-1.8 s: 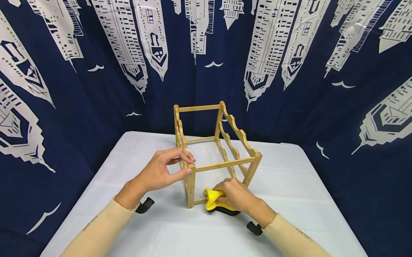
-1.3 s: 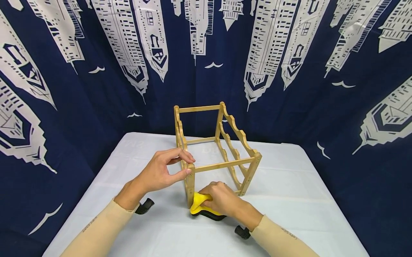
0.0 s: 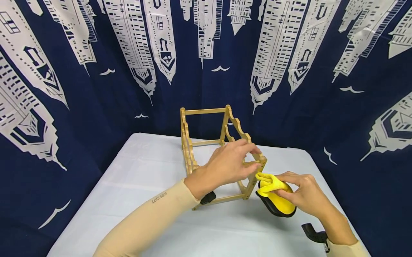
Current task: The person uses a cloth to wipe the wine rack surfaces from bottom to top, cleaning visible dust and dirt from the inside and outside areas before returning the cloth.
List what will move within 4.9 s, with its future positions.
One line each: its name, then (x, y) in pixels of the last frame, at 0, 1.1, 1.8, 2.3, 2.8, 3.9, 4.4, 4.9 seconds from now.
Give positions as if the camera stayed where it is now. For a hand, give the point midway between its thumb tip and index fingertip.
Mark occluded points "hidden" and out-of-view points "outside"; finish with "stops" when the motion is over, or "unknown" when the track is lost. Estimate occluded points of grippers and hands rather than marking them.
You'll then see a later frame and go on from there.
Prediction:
wooden wine rack: (219, 153) (209, 154) (202, 153) stops
yellow cloth with black trim: (276, 194) (277, 189) (268, 190) (260, 191) (250, 190) (206, 188) (205, 190) (204, 192)
left hand: (263, 160) (255, 173) (239, 174) (228, 177) (222, 177) (213, 165) stops
right hand: (276, 187) (281, 180) (271, 182) (264, 183) (254, 182) (218, 180) (215, 183) (214, 183)

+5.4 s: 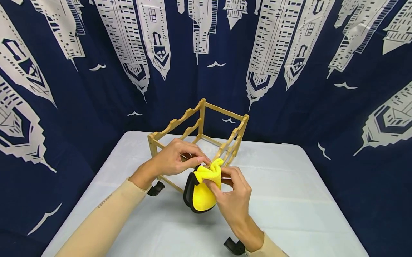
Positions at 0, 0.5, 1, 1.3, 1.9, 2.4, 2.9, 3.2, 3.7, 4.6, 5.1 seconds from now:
wooden wine rack: (202, 150) (202, 150) (202, 150) (202, 150) (202, 150) (202, 150) (202, 150) (202, 150) (203, 152) (213, 152) (219, 153)
yellow cloth with black trim: (203, 187) (200, 199) (199, 215) (199, 214) (202, 193) (205, 189) (220, 187) (234, 181) (247, 178) (258, 176) (258, 172)
left hand: (210, 163) (210, 163) (210, 164) (210, 164) (211, 163) (211, 162) (213, 160) (217, 165) (219, 168) (197, 163) (194, 160)
right hand: (214, 175) (210, 192) (208, 205) (208, 206) (213, 186) (217, 181) (235, 181) (249, 176) (262, 174) (274, 171) (273, 167)

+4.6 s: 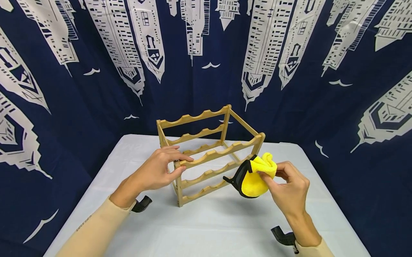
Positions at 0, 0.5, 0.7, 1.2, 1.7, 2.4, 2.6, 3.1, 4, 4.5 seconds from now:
wooden wine rack: (209, 153) (215, 154) (217, 155) (221, 155) stops
yellow cloth with black trim: (254, 176) (253, 172) (253, 169) (249, 168) (229, 157) (187, 164) (186, 165) (200, 166) (236, 163) (259, 164)
left hand: (192, 165) (189, 162) (190, 161) (190, 159) (184, 159) (176, 158) stops
right hand: (270, 171) (269, 166) (267, 163) (259, 159) (235, 145) (186, 155) (185, 158) (199, 163) (241, 162) (261, 162)

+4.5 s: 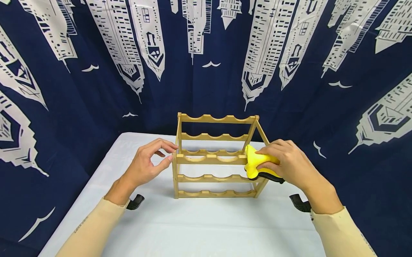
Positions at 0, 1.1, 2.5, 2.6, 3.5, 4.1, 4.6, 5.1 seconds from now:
yellow cloth with black trim: (259, 164) (252, 164) (198, 166) (201, 166) (228, 163) (258, 165) (258, 162) (243, 182)
right hand: (262, 162) (246, 157) (195, 164) (199, 164) (230, 161) (258, 163) (263, 162) (248, 183)

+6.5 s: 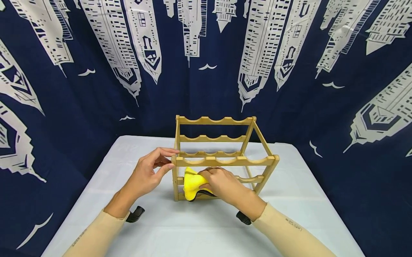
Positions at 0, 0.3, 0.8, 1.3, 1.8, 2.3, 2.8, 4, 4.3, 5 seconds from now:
yellow cloth with black trim: (196, 184) (212, 183) (239, 182) (236, 182) (226, 183) (210, 183) (187, 184) (199, 184) (205, 183) (221, 182)
right hand: (204, 182) (220, 181) (247, 181) (243, 181) (232, 181) (215, 180) (191, 180) (203, 182) (211, 181) (231, 180)

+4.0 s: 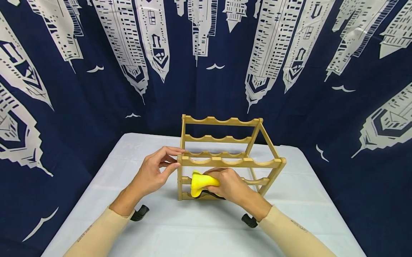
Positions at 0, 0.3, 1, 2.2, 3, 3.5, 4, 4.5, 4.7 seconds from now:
yellow cloth with black trim: (204, 184) (210, 183) (227, 183) (241, 183) (210, 200) (188, 200) (197, 200) (217, 201) (222, 201)
right hand: (208, 183) (216, 181) (236, 181) (249, 185) (217, 199) (195, 196) (203, 197) (221, 197) (225, 196)

